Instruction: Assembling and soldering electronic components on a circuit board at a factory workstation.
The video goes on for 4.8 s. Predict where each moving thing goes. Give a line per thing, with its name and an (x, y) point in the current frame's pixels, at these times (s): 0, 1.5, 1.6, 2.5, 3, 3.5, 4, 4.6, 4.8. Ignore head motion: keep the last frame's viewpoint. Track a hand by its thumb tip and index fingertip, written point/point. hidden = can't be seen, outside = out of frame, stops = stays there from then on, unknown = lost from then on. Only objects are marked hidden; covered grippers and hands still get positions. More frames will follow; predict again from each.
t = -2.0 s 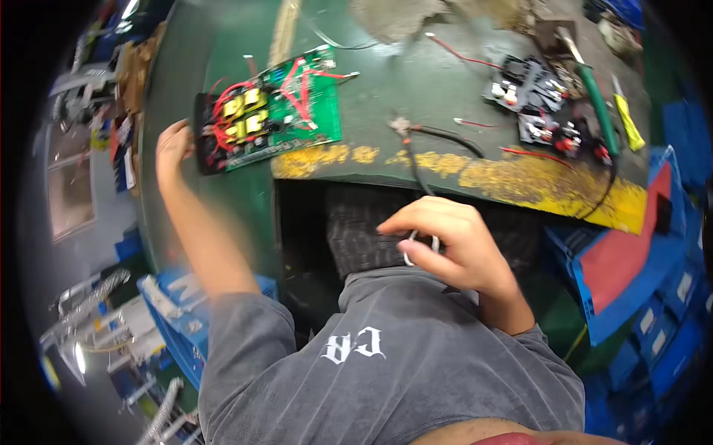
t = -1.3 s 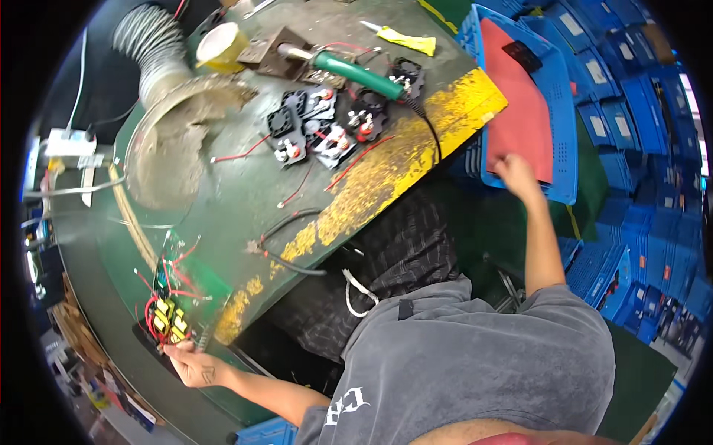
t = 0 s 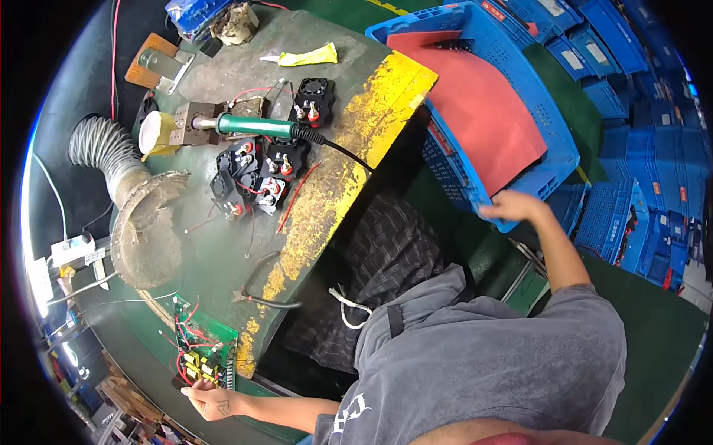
black slotted socket panel: hidden (331, 200) (262, 317) (232, 320) (254, 313) (230, 296) (198, 298) stops
left hand: (180, 387)/(197, 379) (236, 387)/(225, 294) (231, 392)/(216, 295) (257, 345)/(208, 327) (272, 330)/(260, 327) (217, 356)/(209, 351) (195, 321)/(194, 315) (199, 334)/(212, 334) (216, 326)/(229, 329)
right hand: (483, 209)/(495, 209) (382, 233)/(363, 212) (323, 289)/(303, 258) (251, 316)/(256, 320) (242, 253)/(244, 288) (202, 281)/(210, 296) (172, 295)/(192, 309) (176, 283)/(188, 305) (175, 286)/(185, 303)

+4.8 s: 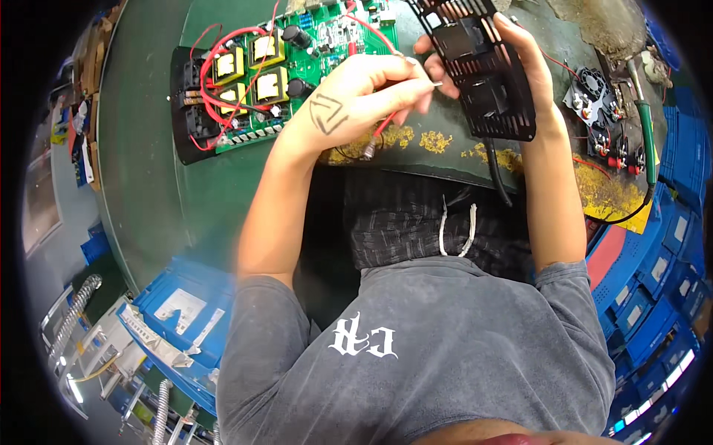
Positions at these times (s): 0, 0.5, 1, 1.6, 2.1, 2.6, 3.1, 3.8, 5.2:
black slotted socket panel: (476, 61) (470, 51) (472, 64) (476, 66) (473, 71) (470, 69) (469, 57) (460, 60) (448, 73)
left hand: (426, 86)/(417, 107) (439, 113)/(439, 104) (434, 109)/(438, 109) (433, 107)/(433, 112) (441, 108)/(438, 110) (410, 113)/(437, 102) (418, 125)/(433, 102) (411, 68)/(423, 66) (403, 82)/(402, 67)
right hand: (492, 15)/(426, 19) outside/(429, 6) (495, 29)/outside (467, 14)/outside (456, 30)/outside (446, 24)/outside (449, 16)/outside (448, 42)/outside (424, 57)/outside

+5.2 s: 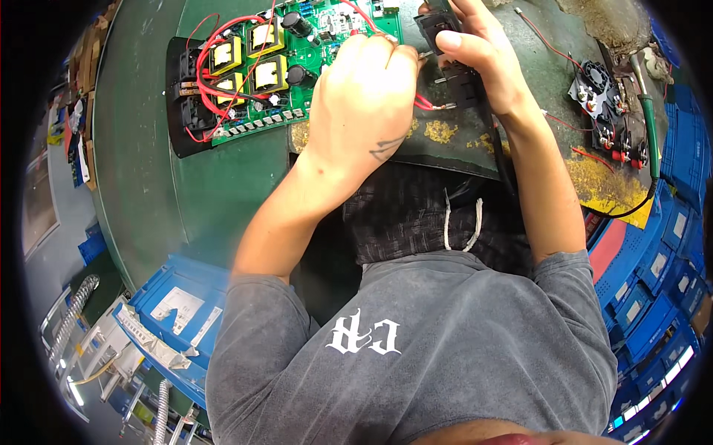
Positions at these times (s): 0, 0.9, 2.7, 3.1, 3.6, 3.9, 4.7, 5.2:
black slotted socket panel: (455, 61) (457, 53) (449, 47) (440, 28) (420, 22) stops
left hand: (408, 70)/(407, 55) (328, 53)/(336, 45) (368, 23)/(363, 12) (374, 2)/outside outside outside outside outside
right hand: (432, 43)/outside (442, 8)/outside (434, 6)/outside outside outside (388, 2)/outside outside outside

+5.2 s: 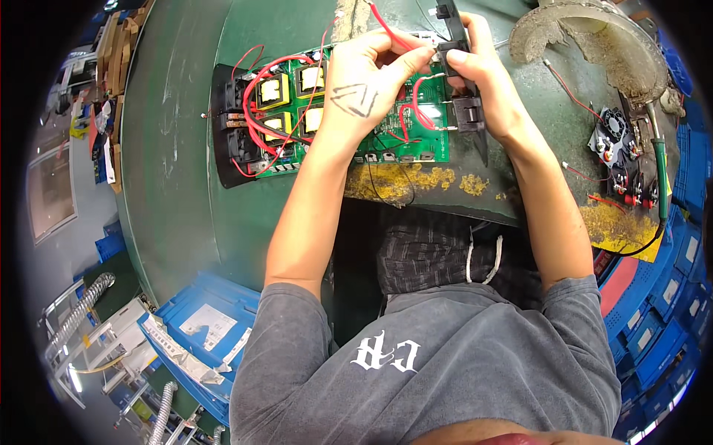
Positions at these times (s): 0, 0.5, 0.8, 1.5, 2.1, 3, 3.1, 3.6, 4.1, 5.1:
black slotted socket panel: (462, 82) (483, 81) (479, 89) (479, 94) (480, 96) (479, 94) (481, 95) (480, 96) (473, 91) (465, 89)
left hand: (431, 52)/(425, 50) (427, 76)/(441, 60) (441, 111)/(444, 95) (438, 113)/(430, 102) (445, 115)/(434, 109) (441, 109)/(437, 94) (442, 110)/(436, 97) (456, 115)/(446, 110) (449, 112)/(450, 98) (369, 205)/(372, 200)
right hand: (451, 51)/(440, 20) (469, 47)/(448, 36) (454, 58)/(442, 28) (453, 55)/(454, 22) (455, 59)/(448, 32) (453, 65)/(463, 16) (455, 64)/(463, 16) (472, 69)/(463, 21) (466, 45)/(453, 20) (459, 52)/(455, 19)

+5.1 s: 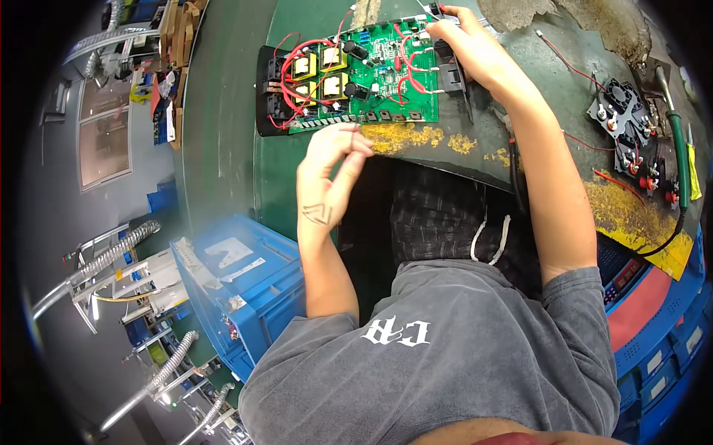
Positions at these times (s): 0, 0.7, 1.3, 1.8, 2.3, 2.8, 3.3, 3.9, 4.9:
left hand: (365, 154)/(368, 150) (370, 26)/(369, 32) (398, 7)/outside outside/(408, 5) (420, 20)/(430, 19) (416, 17)/(430, 21) (417, 16)/(430, 21) (416, 16)/(422, 30) (419, 22)/(424, 25)
right hand: (434, 27)/(442, 2) (436, 31)/(439, 15) (440, 40)/(437, 13) (440, 35)/(437, 13) (440, 33)/(437, 13) (436, 34)/(434, 9) (438, 34)/(434, 9) (432, 42)/(432, 13) (430, 42)/(427, 18)

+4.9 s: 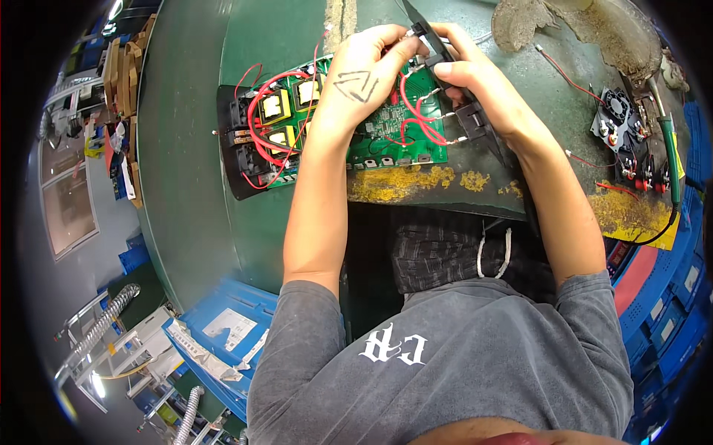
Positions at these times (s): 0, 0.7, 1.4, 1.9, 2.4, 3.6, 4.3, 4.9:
left hand: (414, 42)/(415, 44) (318, 46)/(315, 26) (375, 26)/(381, 25) (386, 28)/(390, 20) (388, 32)/(388, 23) (400, 29)/(393, 22) (403, 31)/(398, 21) (399, 42)/(392, 34)
right hand: (434, 69)/(419, 36) (441, 56)/(430, 13) (440, 57)/(421, 28) (442, 59)/(426, 13) (440, 58)/(424, 10) (438, 64)/(420, 11) (445, 63)/(422, 20) (425, 81)/(401, 12)

